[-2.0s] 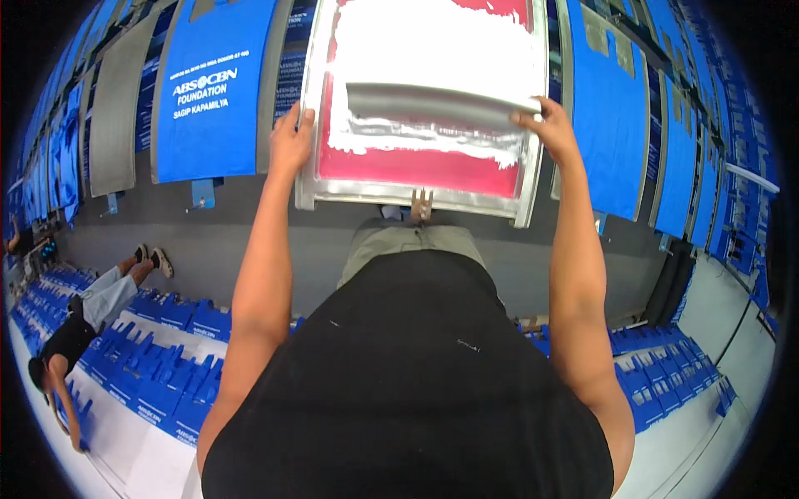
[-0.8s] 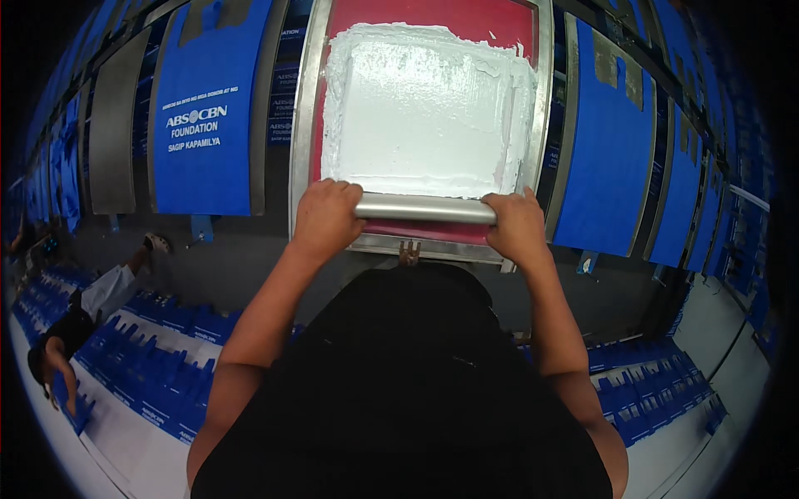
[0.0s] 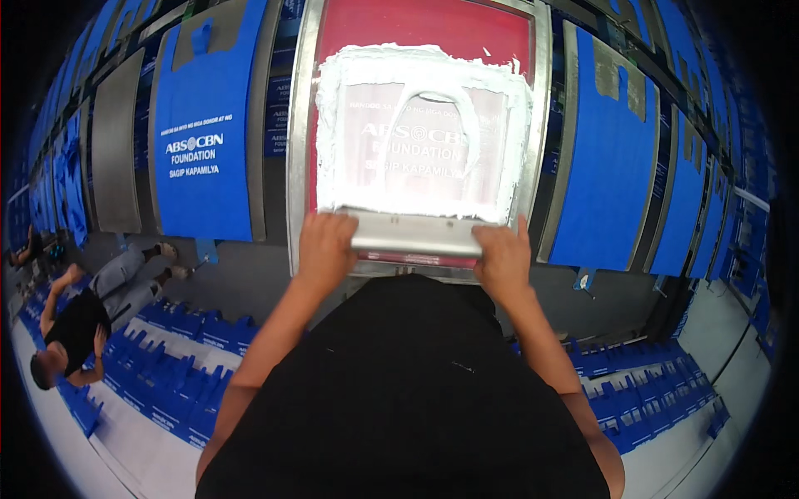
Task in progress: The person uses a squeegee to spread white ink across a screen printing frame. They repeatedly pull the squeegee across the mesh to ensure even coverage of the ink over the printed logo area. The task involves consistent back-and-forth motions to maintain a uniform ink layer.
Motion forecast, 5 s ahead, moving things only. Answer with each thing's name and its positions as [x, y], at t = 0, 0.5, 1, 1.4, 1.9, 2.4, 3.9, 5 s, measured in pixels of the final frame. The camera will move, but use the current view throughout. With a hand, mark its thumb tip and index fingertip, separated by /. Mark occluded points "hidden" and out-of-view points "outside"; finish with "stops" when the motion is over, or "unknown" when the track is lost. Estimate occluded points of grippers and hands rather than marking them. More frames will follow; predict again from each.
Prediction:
metal-handled squeegee: [417, 237] [412, 236] [418, 178] [431, 89] [417, 28] [406, 43] [451, 162] [446, 161]
screen printing frame with red mesh: [419, 128] [419, 128] [419, 128] [419, 128] [419, 128] [421, 132] [440, 127] [426, 140]
left hand: [347, 242]/[354, 222] [336, 240]/[350, 220] [340, 187]/[340, 166] [366, 93]/[362, 74] [360, 222]/[352, 221] [415, 292]/[411, 304] [311, 192]/[305, 177] [312, 192]/[293, 177]
right hand: [488, 252]/[476, 233] [493, 251]/[477, 227] [502, 193]/[487, 173] [508, 113]/[494, 91] [513, 55]/[502, 36] [481, 59]/[458, 36] [524, 189]/[529, 170] [514, 183]/[524, 164]

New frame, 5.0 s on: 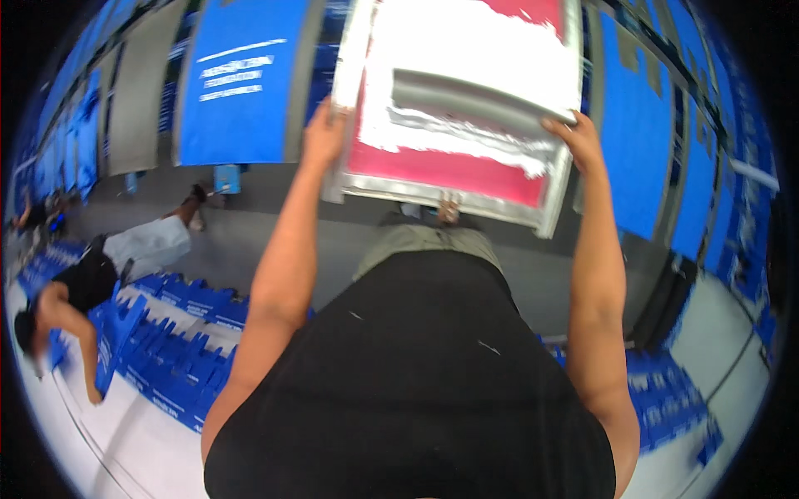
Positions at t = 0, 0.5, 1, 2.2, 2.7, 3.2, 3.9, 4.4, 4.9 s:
metal-handled squeegee: [481, 101] [480, 111] [462, 139] [464, 99] [464, 142] [464, 160] [466, 125] outside outside
left hand: [348, 108]/[328, 98] [398, 98]/[405, 86] [383, 142]/[390, 126] [398, 98]/[403, 83] [389, 139]/[402, 123] [392, 157]/[405, 141] [394, 120]/[403, 106] [420, 25]/[399, 3] [451, 232]/[447, 245]
right hand: [544, 123]/[550, 114] [554, 143]/[544, 123] [541, 162]/[530, 140] [533, 123]/[521, 104] [531, 162]/[521, 144] [534, 183]/[519, 158] [534, 151]/[522, 129] [558, 19]/[543, 5] [521, 18]/outside

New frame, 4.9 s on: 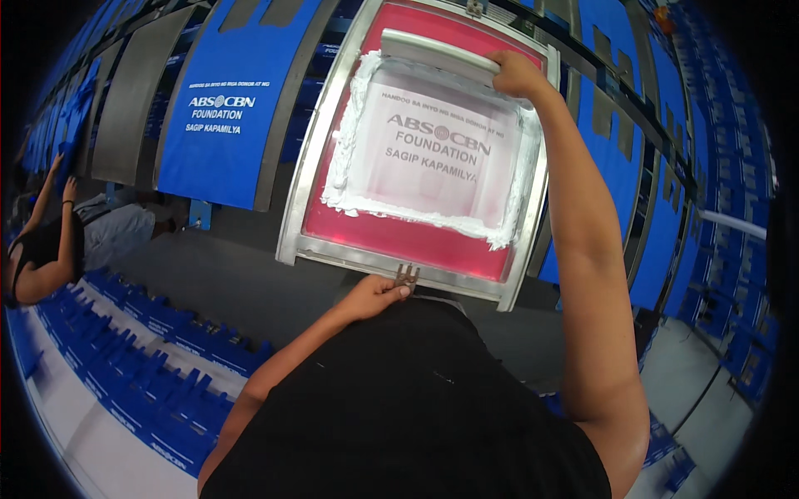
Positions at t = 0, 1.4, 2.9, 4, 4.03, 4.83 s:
metal-handled squeegee: [443, 55] [426, 195] [417, 217] [416, 231] [414, 237] [428, 191]
left hand: [408, 291]/[404, 302] [410, 277]/[404, 290] [395, 283]/[384, 261] [348, 227]/[355, 209] [349, 230]/[356, 213] [360, 177]/[370, 161]
right hand: [499, 81]/[483, 59] [500, 226]/[499, 207] [497, 245]/[492, 224] [487, 255]/[476, 234] [484, 258]/[474, 236] [494, 214]/[486, 192]

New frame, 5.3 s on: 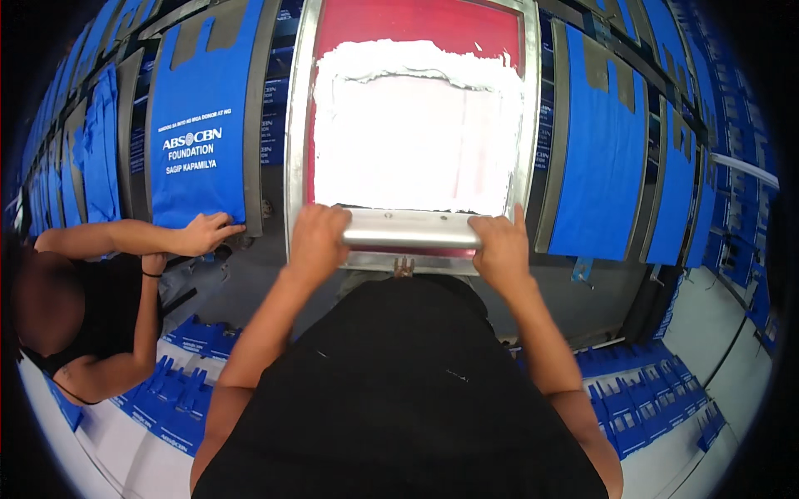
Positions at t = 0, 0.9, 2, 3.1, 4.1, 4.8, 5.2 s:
metal-handled squeegee: [409, 231] [400, 36] [412, 178] [575, 198] [575, 197] [579, 254] [606, 179]
screen printing frame with red mesh: [416, 126] [416, 126] [416, 126] [565, 176] [569, 188] [577, 178] [577, 178]
left hand: [339, 221]/[346, 208] [410, 284]/[404, 291] [361, 241]/[345, 245] [486, 205]/[472, 188] [493, 199]/[468, 181] [561, 266]/[559, 235] [568, 175]/[572, 164]
right hand: [487, 235]/[472, 211] [479, 56]/[462, 33] [489, 195]/[492, 176] [623, 217]/[622, 203] [623, 218]/[622, 205] [621, 261]/[621, 244] [639, 201]/[635, 185]

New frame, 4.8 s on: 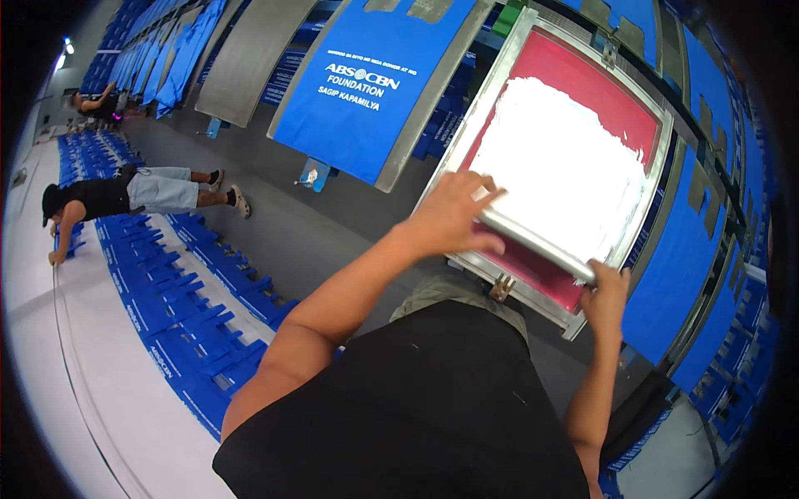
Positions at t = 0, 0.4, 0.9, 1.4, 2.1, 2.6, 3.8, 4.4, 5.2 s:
metal-handled squeegee: [531, 242] [581, 169] [535, 251] [550, 197] [575, 148] [554, 199] [581, 99] [565, 121] [549, 193]
left hand: [494, 231]/[495, 189] [526, 143]/[533, 134] [477, 227]/[484, 214] [494, 178]/[504, 167] [524, 132]/[528, 117] [498, 174]/[510, 162] [496, 257]/[477, 259] [506, 300]/[491, 316] [442, 160]/[427, 150]
right hand: [594, 289]/[597, 264] [630, 218]/[626, 198] [590, 286]/[587, 265] [598, 238]/[595, 217] [618, 198]/[614, 177] [599, 239]/[597, 219] [638, 145]/[631, 124] [612, 174]/[601, 146] [597, 234]/[601, 224]

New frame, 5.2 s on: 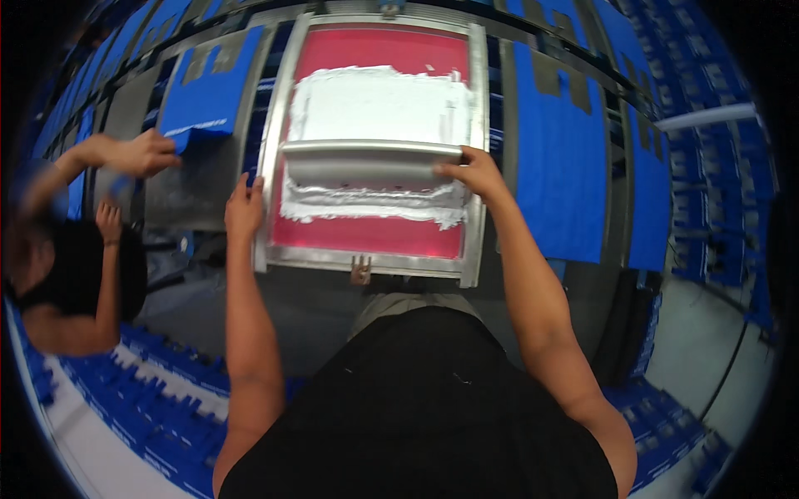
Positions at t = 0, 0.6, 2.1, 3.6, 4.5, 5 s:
metal-handled squeegee: [372, 161] [542, 195] [567, 241] [560, 133] [560, 242] [561, 246]
screen printing frame with red mesh: [377, 142] [528, 166] [545, 173] stops
left hand: [266, 183]/[257, 180] [429, 193]/[415, 181] [532, 240]/[537, 214] [526, 137]/[518, 125] [516, 233]/[524, 222] [514, 238]/[524, 225]
right hand: [438, 172]/[444, 162] [593, 214]/[591, 202] [603, 249]/[600, 235] [599, 157]/[590, 144] [595, 245]/[588, 229] [598, 250]/[590, 235]

